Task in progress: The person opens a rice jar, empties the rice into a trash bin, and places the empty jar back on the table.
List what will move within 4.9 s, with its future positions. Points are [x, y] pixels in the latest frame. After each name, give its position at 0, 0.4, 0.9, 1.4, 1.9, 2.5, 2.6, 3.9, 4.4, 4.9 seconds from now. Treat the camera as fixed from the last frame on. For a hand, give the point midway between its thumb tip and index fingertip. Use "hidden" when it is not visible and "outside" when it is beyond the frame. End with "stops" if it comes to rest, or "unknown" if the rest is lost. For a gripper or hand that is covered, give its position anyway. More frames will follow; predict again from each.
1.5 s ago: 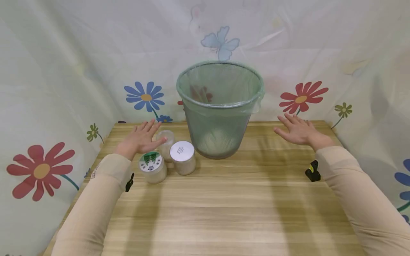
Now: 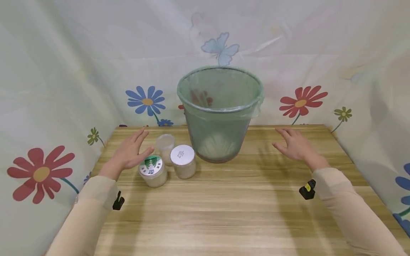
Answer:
jar lid with green and white label: [151, 165] [151, 165] [151, 165] [151, 165] [151, 165] [152, 164] [152, 164] [153, 163] [156, 163] [163, 162]
left hand: [156, 139] [157, 143] [156, 149] [154, 153] [155, 162] [156, 168] [157, 169] [158, 171] [159, 171] [164, 169]
right hand: [275, 136] [273, 139] [270, 143] [265, 147] [262, 149] [256, 152] [255, 153] [248, 154] [242, 153] [235, 152]

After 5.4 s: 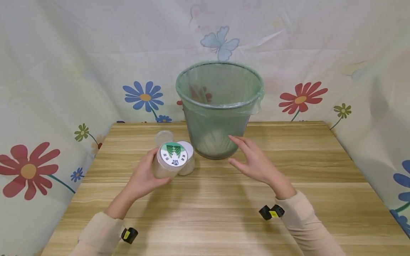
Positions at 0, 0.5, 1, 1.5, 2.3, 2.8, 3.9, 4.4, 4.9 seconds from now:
clear plastic rice jar: [167, 165] [176, 161] [188, 158] [197, 157] [208, 155] [211, 156] [214, 157] stops
jar lid with green and white label: [174, 154] [184, 151] [197, 148] [207, 150] [221, 150] [224, 152] [227, 155] stops
left hand: [171, 163] [181, 159] [191, 157] [200, 156] [211, 156] [214, 157] [217, 158] unknown
right hand: [231, 148] [226, 147] [222, 147] [221, 145] [219, 147] [222, 150] [224, 154] [225, 156] [226, 158]

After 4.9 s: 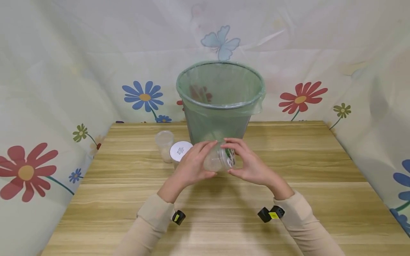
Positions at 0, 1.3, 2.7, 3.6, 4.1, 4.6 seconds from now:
right hand: [228, 158] [229, 150] [230, 157] [231, 149] [230, 152] [230, 154]

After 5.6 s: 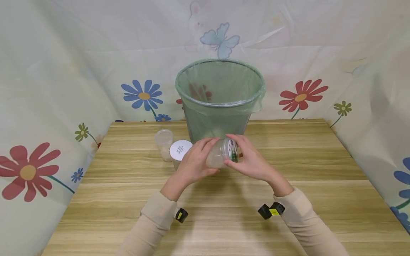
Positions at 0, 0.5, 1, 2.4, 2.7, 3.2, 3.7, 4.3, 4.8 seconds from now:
clear plastic rice jar: [217, 154] [216, 154] [216, 155] [215, 154] [214, 153] [212, 152] stops
jar lid with green and white label: [232, 150] [232, 154] [232, 155] [233, 153] [235, 151] [239, 152] [244, 153] [246, 155] [249, 155]
left hand: [222, 154] [221, 154] [221, 154] [219, 154] [218, 154] [214, 153] [209, 152] stops
right hand: [228, 148] [227, 153] [227, 154] [229, 151] [231, 150] [236, 150] [240, 152] [243, 153] [246, 152]

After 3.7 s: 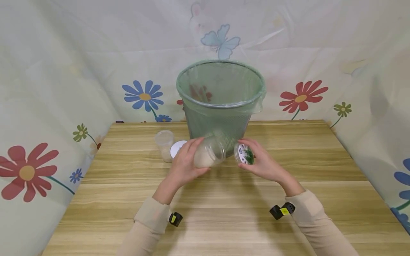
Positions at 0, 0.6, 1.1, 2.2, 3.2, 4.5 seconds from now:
clear plastic rice jar: [209, 152] [210, 154] [211, 155] [211, 156] [200, 152] [160, 121]
jar lid with green and white label: [245, 154] [247, 156] [249, 156] [251, 156] [255, 157] [255, 157]
left hand: [210, 153] [210, 154] [211, 155] [212, 156] [201, 152] [161, 122]
right hand: [241, 152] [243, 154] [246, 153] [249, 153] [257, 142] [273, 109]

